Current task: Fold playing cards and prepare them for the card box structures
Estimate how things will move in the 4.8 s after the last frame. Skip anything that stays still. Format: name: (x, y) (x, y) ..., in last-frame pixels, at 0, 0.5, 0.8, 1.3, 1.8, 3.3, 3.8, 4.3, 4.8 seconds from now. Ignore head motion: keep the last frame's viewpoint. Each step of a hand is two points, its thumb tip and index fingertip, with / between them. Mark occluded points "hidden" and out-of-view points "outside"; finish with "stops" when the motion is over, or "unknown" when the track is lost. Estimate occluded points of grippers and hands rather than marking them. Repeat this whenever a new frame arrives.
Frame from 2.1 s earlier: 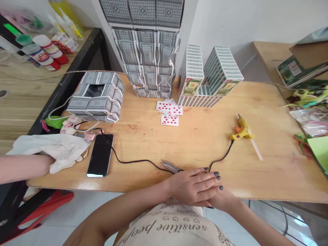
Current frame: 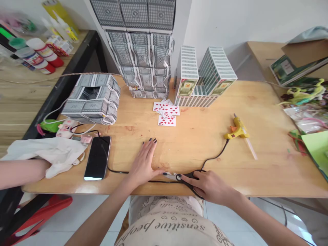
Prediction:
right hand: (194, 186)/(181, 176) (195, 186)/(179, 175) (191, 191)/(179, 173) (190, 186)/(179, 172) (189, 187)/(180, 173) (185, 186)/(176, 171) (192, 188)/(181, 174) (189, 186)/(178, 172) (191, 184)/(182, 171)

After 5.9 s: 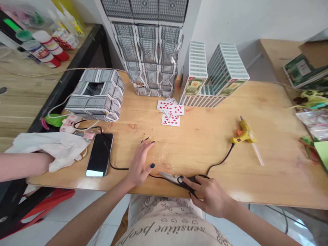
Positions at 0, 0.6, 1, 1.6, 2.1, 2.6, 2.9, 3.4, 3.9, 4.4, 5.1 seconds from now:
black-handled scissors: (182, 180) (186, 174) (184, 181) (184, 180) (192, 179) (189, 171) (185, 166) (200, 144) (199, 147) (204, 147) (210, 145)
left hand: (155, 164)/(155, 145) (151, 165)/(147, 176) (152, 166)/(149, 175) (152, 166)/(147, 175) (153, 166)/(146, 175) (153, 167)/(146, 175) (154, 167)/(147, 175) (166, 167)/(175, 153) (171, 159)/(175, 141) (174, 166)/(183, 153) (186, 155)/(189, 137)
right hand: (194, 189)/(184, 174) (195, 190)/(185, 174) (195, 192)/(185, 175) (194, 191)/(185, 175) (205, 185)/(196, 169) (202, 177)/(192, 163) (197, 170)/(189, 157) (205, 155)/(202, 143) (205, 160)/(201, 146) (208, 160)/(206, 146) (213, 159)/(213, 145)

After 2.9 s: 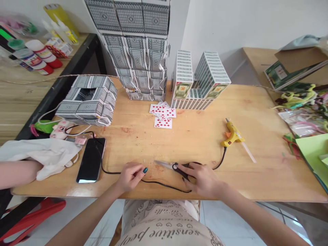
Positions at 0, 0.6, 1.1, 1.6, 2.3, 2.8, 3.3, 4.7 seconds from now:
black-handled scissors: (177, 167) (191, 145) (190, 148) (195, 148) (200, 146) (207, 145) (207, 147) (191, 175)
left hand: (145, 170)/(139, 179) (158, 170)/(166, 155) (163, 162)/(166, 143) (166, 168)/(174, 155) (178, 157)/(180, 139) (176, 173)/(184, 156) (178, 155)/(179, 137) (212, 182)/(208, 162)
right hand: (189, 171)/(181, 158) (196, 156)/(193, 144) (196, 160)/(192, 148) (199, 160)/(197, 146) (204, 159)/(203, 146) (210, 158)/(210, 145) (210, 160)/(210, 147) (205, 184)/(197, 183)

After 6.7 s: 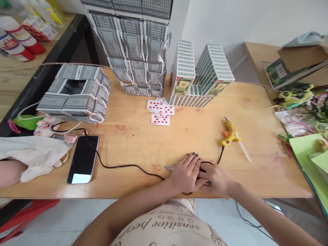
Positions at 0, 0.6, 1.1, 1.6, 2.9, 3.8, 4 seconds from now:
black-handled scissors: (188, 171) (187, 172) (187, 172) (187, 173) (186, 171) (185, 173) (186, 177)
left hand: (206, 182)/(201, 161) (203, 179)/(201, 163) (203, 181)/(201, 164) (204, 182)/(202, 165) (203, 181)/(202, 165) (201, 181)/(201, 168) (203, 182)/(202, 169)
right hand: (200, 181)/(198, 181) (197, 181)/(199, 185) (198, 183)/(199, 186) (198, 184)/(202, 188) (198, 184)/(198, 187) (197, 185)/(197, 188) (198, 187)/(197, 190)

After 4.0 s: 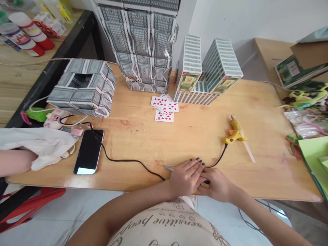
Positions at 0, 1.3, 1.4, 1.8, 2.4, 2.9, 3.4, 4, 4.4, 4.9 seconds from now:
black-handled scissors: (187, 174) (189, 176) (189, 175) (187, 168) (181, 172) (184, 174) (189, 167) (190, 162) (190, 159) (189, 161)
left hand: (205, 179)/(204, 166) (207, 182)/(206, 170) (207, 183)/(205, 171) (204, 177)/(203, 164) (199, 181)/(200, 164) (201, 181)/(200, 164) (208, 174)/(203, 153) (209, 169)/(202, 149) (208, 164)/(200, 144) (207, 167)/(199, 147)
right hand: (199, 184)/(199, 187) (202, 186)/(201, 191) (204, 188)/(202, 192) (198, 180)/(197, 182) (190, 185)/(189, 188) (195, 186)/(192, 188) (198, 175)/(195, 175) (200, 171)/(193, 169) (198, 166)/(192, 163) (199, 168)/(191, 163)

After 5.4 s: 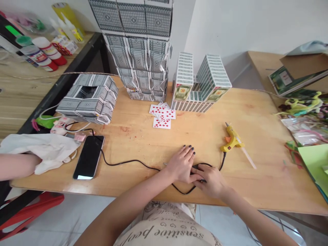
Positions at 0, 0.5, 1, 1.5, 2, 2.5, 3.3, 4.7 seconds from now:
black-handled scissors: (187, 170) (186, 166) (187, 170) (186, 168) (187, 169) (186, 167) (183, 160) (183, 155)
left hand: (202, 179)/(195, 155) (201, 175)/(197, 157) (201, 178)/(198, 157) (199, 177)/(197, 155) (200, 179)/(196, 159) (200, 173)/(195, 153) (196, 167)/(194, 151) (193, 163)/(190, 150)
right hand: (193, 177)/(188, 172) (194, 174)/(190, 173) (194, 178)/(187, 173) (192, 177)/(186, 169) (195, 178)/(188, 174) (192, 175)/(186, 167) (189, 168)/(185, 163) (189, 164)/(183, 156)

